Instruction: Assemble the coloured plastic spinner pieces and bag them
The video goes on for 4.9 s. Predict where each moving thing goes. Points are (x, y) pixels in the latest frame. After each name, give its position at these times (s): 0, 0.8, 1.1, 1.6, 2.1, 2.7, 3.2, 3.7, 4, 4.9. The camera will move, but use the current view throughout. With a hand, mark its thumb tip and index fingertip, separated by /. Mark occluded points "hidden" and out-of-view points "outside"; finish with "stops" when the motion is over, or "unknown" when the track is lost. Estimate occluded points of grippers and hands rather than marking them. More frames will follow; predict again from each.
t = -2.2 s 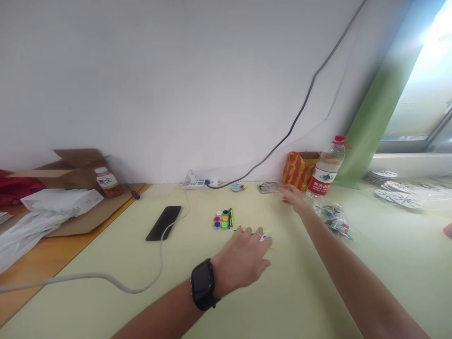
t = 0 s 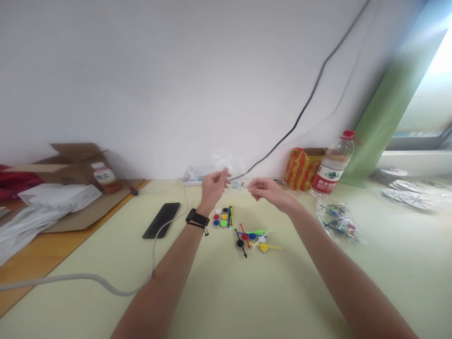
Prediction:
red spinner arrow: (245, 236) (245, 236) (245, 236) (245, 236) (245, 236) (245, 236) (245, 236) (245, 236) (245, 236) (259, 228)
small clear zip bag: (230, 169) (241, 171) (245, 180) (245, 188) (247, 196) (250, 201) (252, 204) (251, 197) (251, 195) (239, 194)
left hand: (229, 169)/(232, 176) (236, 176)/(234, 183) (246, 190)/(240, 198) (248, 186)/(252, 193) (257, 194)/(262, 199) (260, 199)/(263, 192) (257, 198)/(260, 194) (255, 219)/(260, 170) (247, 210)/(253, 189) (235, 202)/(237, 190)
right hand: (248, 190)/(249, 191) (251, 189)/(247, 187) (252, 185)/(249, 177) (254, 192)/(248, 192) (263, 222)/(243, 205) (259, 224)/(238, 206) (259, 236)/(239, 215) (257, 168)/(240, 190) (258, 169)/(247, 191) (259, 219)/(257, 220)

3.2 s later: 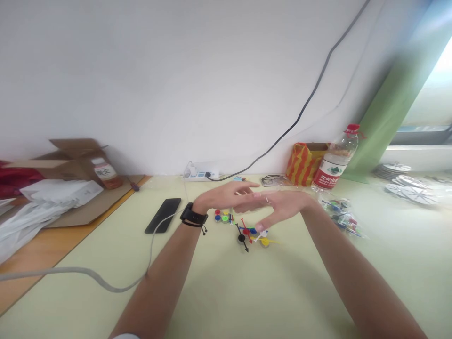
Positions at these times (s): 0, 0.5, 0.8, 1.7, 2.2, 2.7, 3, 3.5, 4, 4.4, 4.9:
red spinner arrow: (246, 231) (246, 231) (246, 231) (260, 224) (265, 173) (228, 201) (227, 200) (226, 201) hidden hidden hidden
blue spinner arrow: (253, 231) (253, 231) (253, 231) (253, 231) (253, 231) (253, 231) (262, 220) (263, 193) (258, 176) (263, 185) (245, 190)
small clear zip bag: (253, 200) (252, 193) (252, 191) (240, 190) (239, 195) (240, 198) (239, 197) (240, 197) (243, 195) (244, 195) (248, 196)
left hand: (258, 194)/(261, 190) (256, 214)/(261, 165) (248, 205)/(254, 185) (236, 198)/(238, 186) (239, 195)/(243, 191) (244, 195)/(250, 193) (240, 194)/(246, 193) (241, 193)/(246, 193) (243, 195)/(250, 191) (244, 202)/(252, 190) (248, 199)/(255, 191)
right hand: (261, 231)/(240, 211) (258, 163)/(241, 185) (260, 164)/(247, 186) (259, 214)/(258, 216) (274, 169)/(274, 169) (262, 182)/(262, 184) (260, 223)/(258, 220) (265, 187)/(263, 185) (263, 168)/(267, 170) (262, 173)/(266, 176) (252, 183)/(255, 185)

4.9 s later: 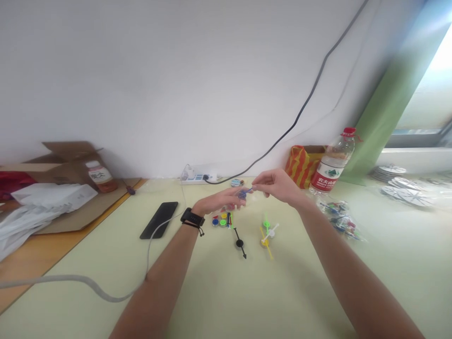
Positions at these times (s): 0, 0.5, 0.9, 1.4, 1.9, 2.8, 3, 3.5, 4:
blue spinner arrow: (242, 195) (236, 203) (234, 199) (234, 195) (234, 195) (234, 189) (234, 191) (234, 191) (237, 194)
green spinner arrow: (266, 224) (266, 224) (266, 224) (269, 221) (270, 177) (247, 204) stops
white spinner arrow: (271, 233) (271, 233) (271, 233) (271, 233) (271, 233) (271, 233) (277, 233) (276, 205) (269, 185)
left hand: (246, 203)/(253, 195) (244, 197)/(251, 193) (238, 188)/(244, 199) (242, 203)/(241, 201) (243, 203)/(242, 199) (244, 196)/(242, 193) (244, 198)/(241, 194) (243, 199)/(241, 194) (246, 201)/(244, 195)
right hand: (251, 187)/(253, 188) (257, 200)/(252, 199) (266, 181)/(261, 180) (270, 212)/(269, 213) (285, 169)/(283, 166) (273, 182)/(275, 186) (278, 224)/(282, 221) (285, 197)/(283, 193) (273, 181)/(276, 179)

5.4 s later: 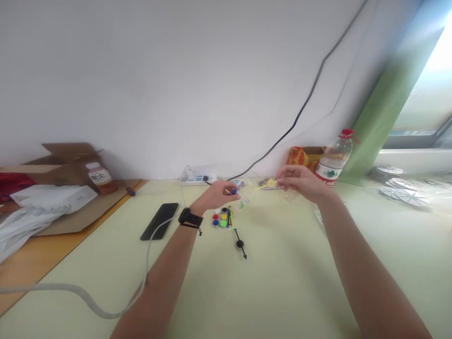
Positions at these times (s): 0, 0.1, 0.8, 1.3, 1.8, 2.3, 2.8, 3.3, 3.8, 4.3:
black spinner arrow: (240, 244) (240, 244) (240, 244) (240, 244) (245, 245) (261, 212) (264, 178) (249, 193) stops
blue spinner arrow: (234, 191) (235, 191) (242, 192) (229, 181) (231, 185) (231, 189) (237, 192) (240, 193) (241, 195) (242, 197)
green spinner arrow: (242, 204) (243, 205) (251, 206) (243, 194) (243, 200) (243, 204) (247, 207) (247, 208) (248, 209) (254, 200)
yellow spinner arrow: (271, 183) (276, 175) (252, 198) (242, 187) (241, 195) (238, 201) (243, 202) (245, 203) (246, 205) (249, 205)
small clear zip bag: (245, 196) (246, 196) (250, 196) (241, 186) (241, 190) (240, 195) (245, 197) (247, 198) (248, 201) (249, 197)
left hand: (242, 197)/(240, 194) (243, 197)/(241, 194) (250, 200)/(248, 195) (239, 183)/(236, 184) (241, 189)/(240, 188) (241, 195)/(241, 192) (245, 199)/(245, 194) (247, 201)/(249, 194) (248, 201)/(252, 194) (249, 194)/(251, 188)
right hand: (279, 182)/(279, 179) (283, 173)/(286, 172) (258, 185)/(260, 191) (254, 184)/(258, 189) (252, 252)/(245, 247) (260, 212)/(251, 202) (269, 168)/(271, 172) (257, 186)/(260, 185) (260, 191)/(258, 191) (258, 180)/(257, 187)

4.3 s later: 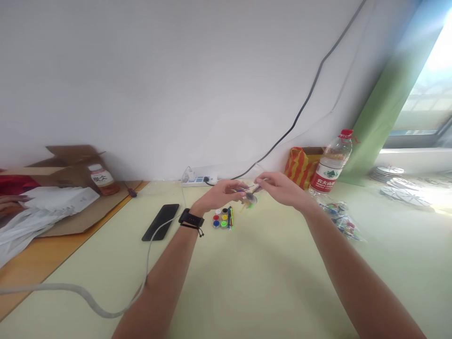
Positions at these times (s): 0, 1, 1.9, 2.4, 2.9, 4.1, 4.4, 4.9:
black spinner arrow: (250, 196) (250, 206) (246, 203) (248, 199) (239, 208) (247, 249) (250, 260) (250, 252)
red spinner arrow: hidden (251, 210) (243, 209) hidden hidden hidden hidden (245, 258)
blue spinner arrow: (242, 198) (245, 203) (241, 202) (243, 201) (234, 204) hidden hidden (239, 254)
green spinner arrow: (254, 201) (262, 205) (257, 209) (258, 203) (249, 215) (273, 234) (269, 254) (265, 252)
yellow spinner arrow: (249, 206) (257, 207) (252, 210) (256, 202) (245, 207) (264, 231) (262, 257) (257, 252)
small clear zip bag: (249, 198) (251, 203) (249, 204) (249, 199) (242, 206) (262, 230) (258, 255) (253, 248)
left hand: (248, 194)/(251, 189) (250, 188)/(254, 189) (251, 183)/(255, 184) (251, 183)/(253, 182) (251, 186)/(252, 185) (261, 233)/(261, 216) (266, 240)/(262, 242) (259, 235)/(251, 237)
right hand: (258, 180)/(257, 188) (265, 181)/(261, 183) (262, 194)/(256, 188) (259, 186)/(264, 186) (257, 194)/(255, 192) (265, 215)/(265, 221) (258, 224)/(260, 232) (266, 220)/(269, 229)

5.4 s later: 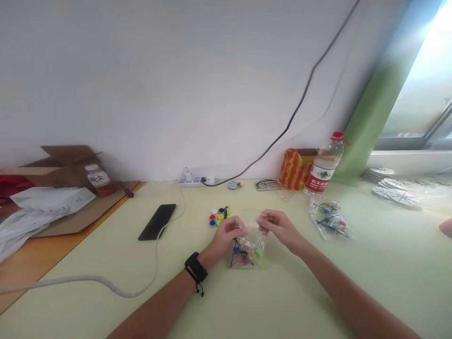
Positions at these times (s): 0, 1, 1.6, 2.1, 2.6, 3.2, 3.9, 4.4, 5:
black spinner arrow: (244, 253) (243, 250) (244, 254) (247, 251) (244, 246) (243, 241) (247, 241) (248, 253) (256, 261)
red spinner arrow: (239, 259) (241, 256) (244, 261) (245, 259) (244, 255) (243, 247) (247, 247) (249, 259) (258, 270)
blue spinner arrow: (236, 250) (236, 246) (236, 249) (239, 247) (238, 243) (237, 237) (240, 237) (241, 250) (248, 259)
green spinner arrow: (259, 253) (257, 250) (259, 254) (262, 249) (260, 245) (258, 241) (261, 237) (264, 252) (274, 259)
yellow spinner arrow: (252, 255) (251, 251) (252, 255) (256, 252) (253, 248) (251, 243) (255, 240) (257, 253) (266, 261)
small clear zip bag: (248, 249) (247, 243) (248, 247) (250, 245) (247, 241) (247, 238) (252, 236) (253, 250) (261, 258)
left hand: (247, 231)/(241, 235) (235, 214)/(239, 217) (246, 221)/(245, 221) (241, 222)/(242, 218) (242, 222)/(241, 217) (241, 221)/(240, 215) (241, 221)/(240, 219) (249, 230)/(249, 229) (254, 239)/(246, 243)
right hand: (258, 219)/(261, 227) (263, 217)/(258, 223) (255, 221)/(255, 227) (258, 221)/(255, 219) (256, 221)/(256, 220) (256, 221)/(255, 216) (259, 220)/(258, 215) (251, 230)/(253, 236) (261, 240)/(272, 242)

